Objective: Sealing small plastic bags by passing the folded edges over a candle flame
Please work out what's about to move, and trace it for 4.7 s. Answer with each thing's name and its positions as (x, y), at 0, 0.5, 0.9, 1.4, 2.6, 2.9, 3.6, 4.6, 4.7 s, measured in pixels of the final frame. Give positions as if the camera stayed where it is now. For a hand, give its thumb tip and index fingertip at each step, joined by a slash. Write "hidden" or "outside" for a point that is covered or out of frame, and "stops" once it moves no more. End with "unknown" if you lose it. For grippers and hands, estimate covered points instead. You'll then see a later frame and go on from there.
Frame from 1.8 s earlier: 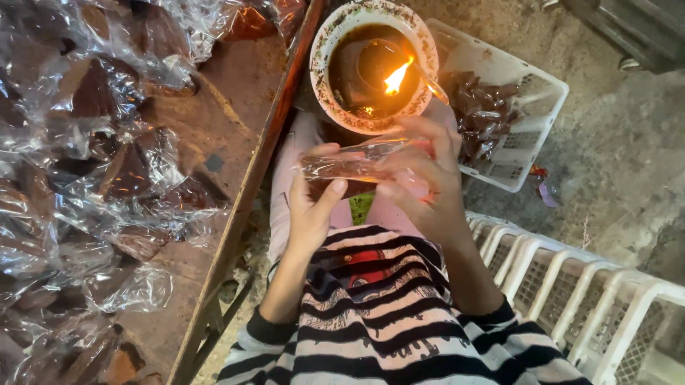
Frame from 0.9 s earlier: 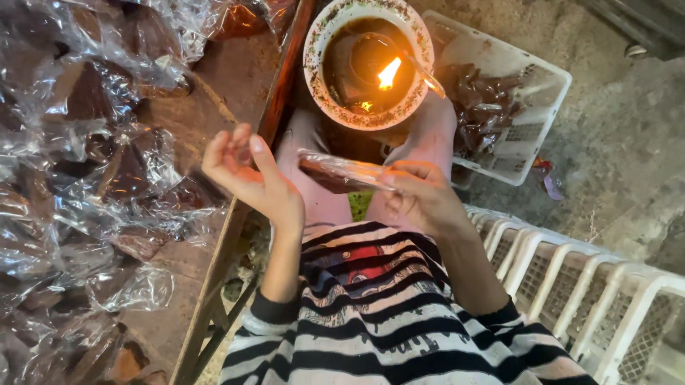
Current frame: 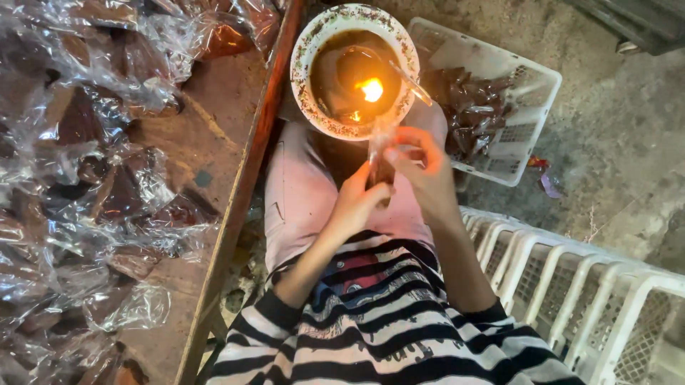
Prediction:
clear plastic bag with brown wedge: (184, 216) (184, 216) (184, 216) (181, 189) (332, 190) (332, 184) (325, 189) stops
left hand: (397, 191)/(386, 186) (370, 183)/(388, 134) (298, 163)/(292, 170) (215, 189)/(177, 182) (330, 200)/(317, 170) (306, 180)/(312, 161) (283, 180)/(286, 161) (276, 170)/(300, 171) (279, 168)/(300, 171)
right hand: (395, 153)/(401, 138) (375, 168)/(395, 133) (503, 117)/(472, 116) (457, 127)/(438, 137) (346, 177)/(356, 154) (365, 156)/(380, 140) (357, 177)/(356, 177) (357, 231)/(364, 177) (353, 237)/(349, 184)

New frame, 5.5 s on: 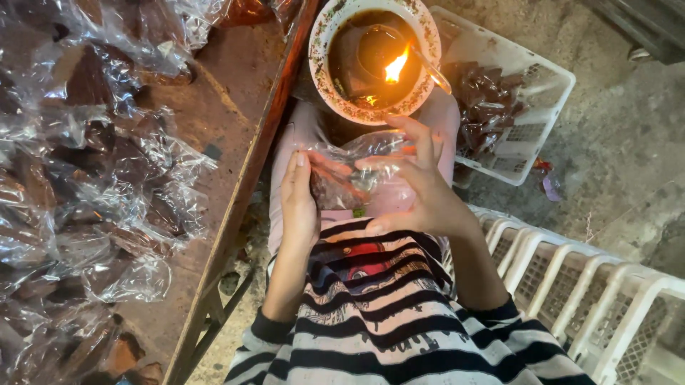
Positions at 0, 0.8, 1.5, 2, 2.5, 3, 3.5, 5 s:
clear plastic bag with brown wedge: (348, 176) (341, 183) (400, 119) (390, 162) (392, 157) hidden hidden hidden
clear plastic bag with brown wedge: (134, 153) (134, 153) (134, 153) (134, 153) (134, 153) (152, 131) (364, 146) (388, 113)
left hand: (300, 152)/(318, 158) (325, 153)/(309, 172) (412, 157)/(401, 151) (396, 195)/(396, 171) (367, 177)/(385, 121) (188, 144)/(166, 135) (321, 152)/(299, 124) (401, 140)/(398, 143)
right hand: (362, 233)/(358, 166) (367, 183)/(374, 197) (473, 138)/(485, 132) (394, 151)/(399, 152) (373, 165)/(402, 130) (434, 125)/(464, 104) (355, 155)/(362, 149) (468, 133)/(465, 120)

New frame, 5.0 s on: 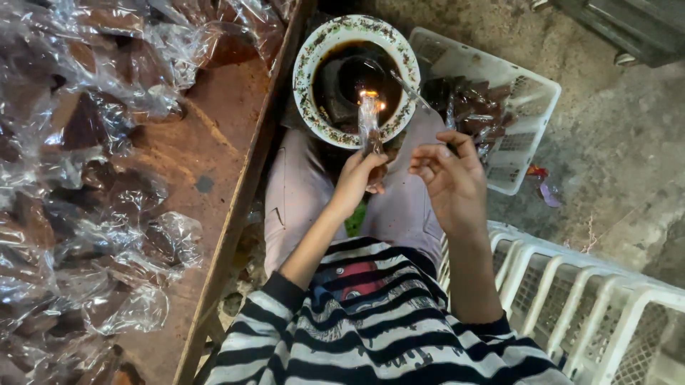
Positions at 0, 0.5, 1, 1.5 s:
clear plastic bag with brown wedge: (370, 134) (370, 178) (451, 145) (407, 120)
left hand: (386, 158)/(384, 161) (382, 191)/(379, 159) (224, 209)/(179, 185) (48, 273)/outside
right hand: (444, 150)/(441, 138) (379, 179)/(389, 182) (417, 158)/(462, 128) (414, 141)/(430, 120)

